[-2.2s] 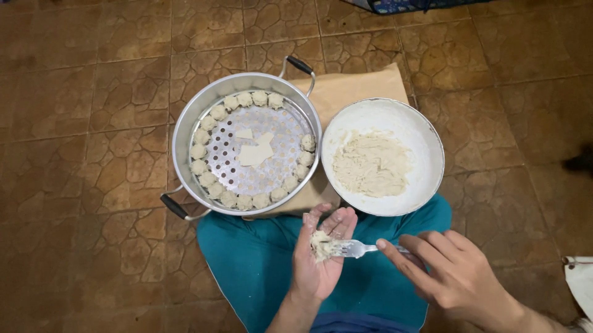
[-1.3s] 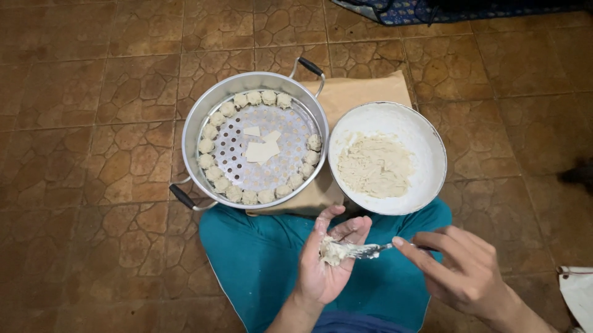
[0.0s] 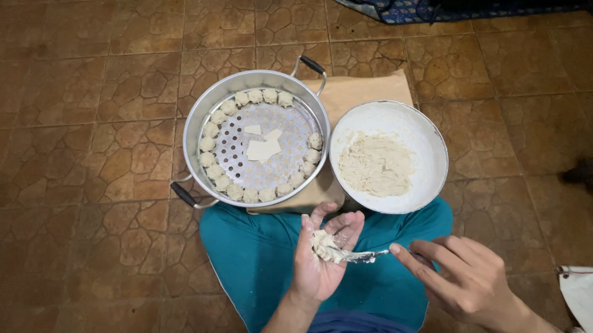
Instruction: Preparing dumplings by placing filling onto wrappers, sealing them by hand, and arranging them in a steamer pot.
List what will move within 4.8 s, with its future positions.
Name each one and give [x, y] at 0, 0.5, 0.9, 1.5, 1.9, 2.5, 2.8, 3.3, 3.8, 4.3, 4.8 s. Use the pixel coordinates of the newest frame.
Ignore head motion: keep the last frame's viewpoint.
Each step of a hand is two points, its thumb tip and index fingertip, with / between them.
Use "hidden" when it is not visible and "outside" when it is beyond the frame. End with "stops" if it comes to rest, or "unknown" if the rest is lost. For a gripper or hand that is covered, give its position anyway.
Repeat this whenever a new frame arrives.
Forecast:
metal fork: [384, 253] [392, 260] [383, 254] [379, 258] [377, 258] [388, 259] [399, 263] [382, 265] [390, 264] [399, 263] [387, 259]
left hand: [305, 217]/[331, 205] [293, 219]/[320, 206] [311, 225]/[328, 191] [305, 221]/[316, 198] [322, 220]/[329, 199] [290, 219]/[320, 202] [310, 222]/[318, 200] [315, 226]/[330, 198] [283, 228]/[321, 203] [303, 214]/[318, 198] [320, 225]/[330, 195]
right hand: [414, 263]/[396, 247] [427, 271]/[405, 255] [411, 262]/[395, 251] [411, 267]/[390, 254] [406, 263]/[389, 252] [425, 268]/[402, 259] [440, 271]/[412, 261] [413, 275]/[394, 262] [424, 277]/[404, 266] [431, 277]/[411, 262] [417, 273]/[402, 257]

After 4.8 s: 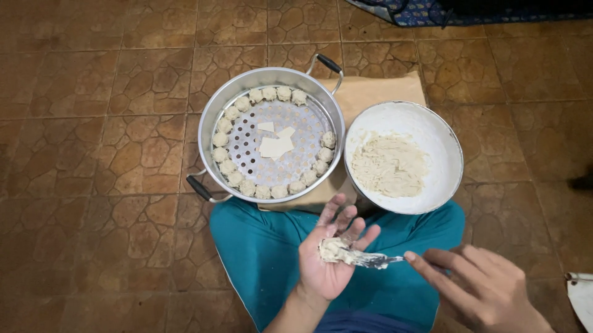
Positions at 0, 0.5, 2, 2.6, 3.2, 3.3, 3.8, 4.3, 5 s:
metal fork: [397, 259] [404, 266] [395, 269] [399, 273] [407, 272] [397, 270] [417, 272] [399, 263] [410, 263]
left hand: [329, 223]/[339, 194] [310, 215]/[324, 197] [308, 218]/[333, 193] [311, 217]/[323, 198] [329, 226]/[327, 197] [327, 229]/[325, 198] [323, 224]/[327, 199] [323, 220]/[329, 196] [317, 218]/[324, 197]
right hand: [427, 273]/[412, 257] [436, 279]/[419, 262] [428, 279]/[406, 268] [437, 284]/[411, 271] [446, 287]/[420, 271] [437, 278]/[408, 266] [453, 286]/[431, 273] [437, 275]/[414, 264] [446, 278]/[422, 263]

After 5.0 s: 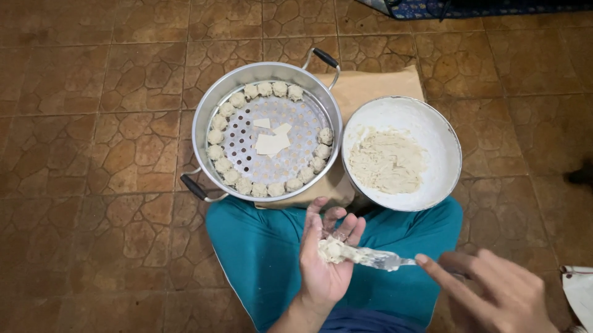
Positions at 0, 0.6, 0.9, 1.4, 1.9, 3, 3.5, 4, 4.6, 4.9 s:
metal fork: [409, 262] [412, 261] [395, 255] [407, 258] [397, 259] [394, 263] [394, 266] [409, 269] [400, 274] [414, 270]
left hand: [314, 217]/[322, 196] [327, 221]/[327, 196] [321, 221]/[327, 200] [313, 219]/[323, 196] [319, 210]/[338, 188] [318, 210]/[333, 194] [295, 214]/[321, 194] [308, 213]/[322, 197] [296, 212]/[317, 197] [296, 211]/[316, 197]
right hand: [444, 277]/[421, 262] [448, 279]/[423, 259] [430, 274]/[406, 251] [450, 275]/[421, 258] [430, 270]/[412, 257] [428, 275]/[406, 262] [433, 276]/[407, 264] [448, 284]/[425, 269] [430, 291]/[409, 272] [456, 284]/[429, 267]

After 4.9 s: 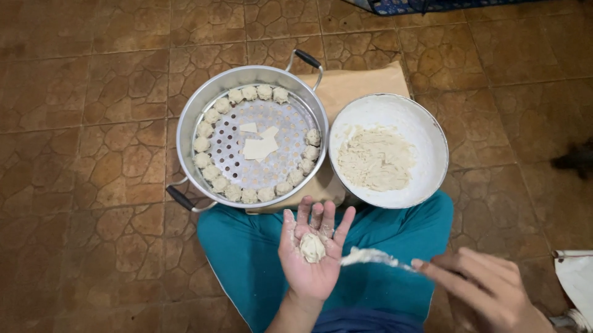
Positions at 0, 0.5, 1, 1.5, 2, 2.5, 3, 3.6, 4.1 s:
metal fork: [404, 266] [439, 191] [415, 186] [403, 183] [402, 184] [408, 185] [406, 223] [395, 261] [398, 255]
lump of pale dumpling filling: [312, 248] [310, 235] [331, 220] [334, 214] [328, 215] [328, 218] [333, 231] [333, 252] [335, 260]
left hand: [286, 214]/[305, 199] [290, 202]/[307, 190] [316, 194]/[332, 183] [321, 187]/[342, 172] [317, 190]/[337, 177] [312, 190]/[336, 178] [310, 200]/[341, 182] [311, 224]/[341, 205] [309, 234]/[343, 215]
right hand: [446, 278]/[419, 263] [452, 203]/[453, 192] [427, 194]/[431, 192] [409, 182]/[416, 184] [413, 185]/[407, 179] [422, 184]/[415, 183] [434, 224]/[419, 222] [433, 273]/[407, 253] [437, 263]/[409, 249]

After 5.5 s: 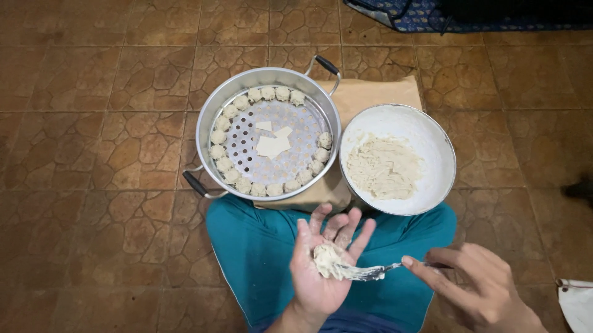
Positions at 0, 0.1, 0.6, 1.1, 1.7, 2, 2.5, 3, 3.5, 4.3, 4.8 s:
metal fork: [394, 266] [399, 264] [400, 271] [393, 260] [403, 266] [395, 255] [401, 284] [401, 278] [394, 288] [390, 279] [390, 268]
lump of pale dumpling filling: [328, 261] [332, 262] [327, 262] [327, 254] [330, 265] [328, 256] [331, 277] [326, 273] [325, 275] [324, 265] [322, 261]
left hand: [299, 220]/[324, 206] [303, 232]/[334, 202] [311, 225]/[318, 201] [311, 220]/[321, 201] [307, 216]/[335, 196] [304, 224]/[332, 208] [281, 254]/[321, 225] [284, 240]/[324, 231] [271, 255]/[314, 230] [272, 253]/[314, 228] [270, 238]/[314, 226]
right hand: [427, 270]/[407, 263] [431, 270]/[415, 262] [440, 282]/[412, 269] [427, 270]/[404, 257] [439, 267]/[418, 263] [428, 268]/[408, 253] [430, 283]/[424, 279] [433, 287]/[416, 277] [420, 291]/[417, 288] [417, 286]/[409, 279] [421, 284]/[401, 267]

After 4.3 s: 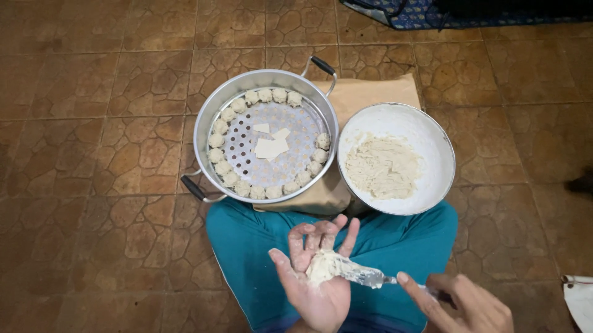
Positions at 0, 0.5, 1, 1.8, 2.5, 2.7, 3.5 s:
metal fork: [390, 279] [390, 268] [396, 289] [383, 263] [403, 288] [408, 285] [416, 279]
left hand: [270, 254]/[312, 229] [268, 240]/[312, 227] [267, 257]/[316, 231] [290, 224]/[333, 206] [277, 239]/[317, 235] [281, 234]/[321, 230] [282, 228]/[321, 222]
right hand: [417, 287]/[410, 279] [421, 284]/[401, 268] [417, 296]/[425, 292] [425, 283]/[395, 261] [422, 293]/[437, 295] [426, 294]/[425, 291] [440, 287]/[433, 285]

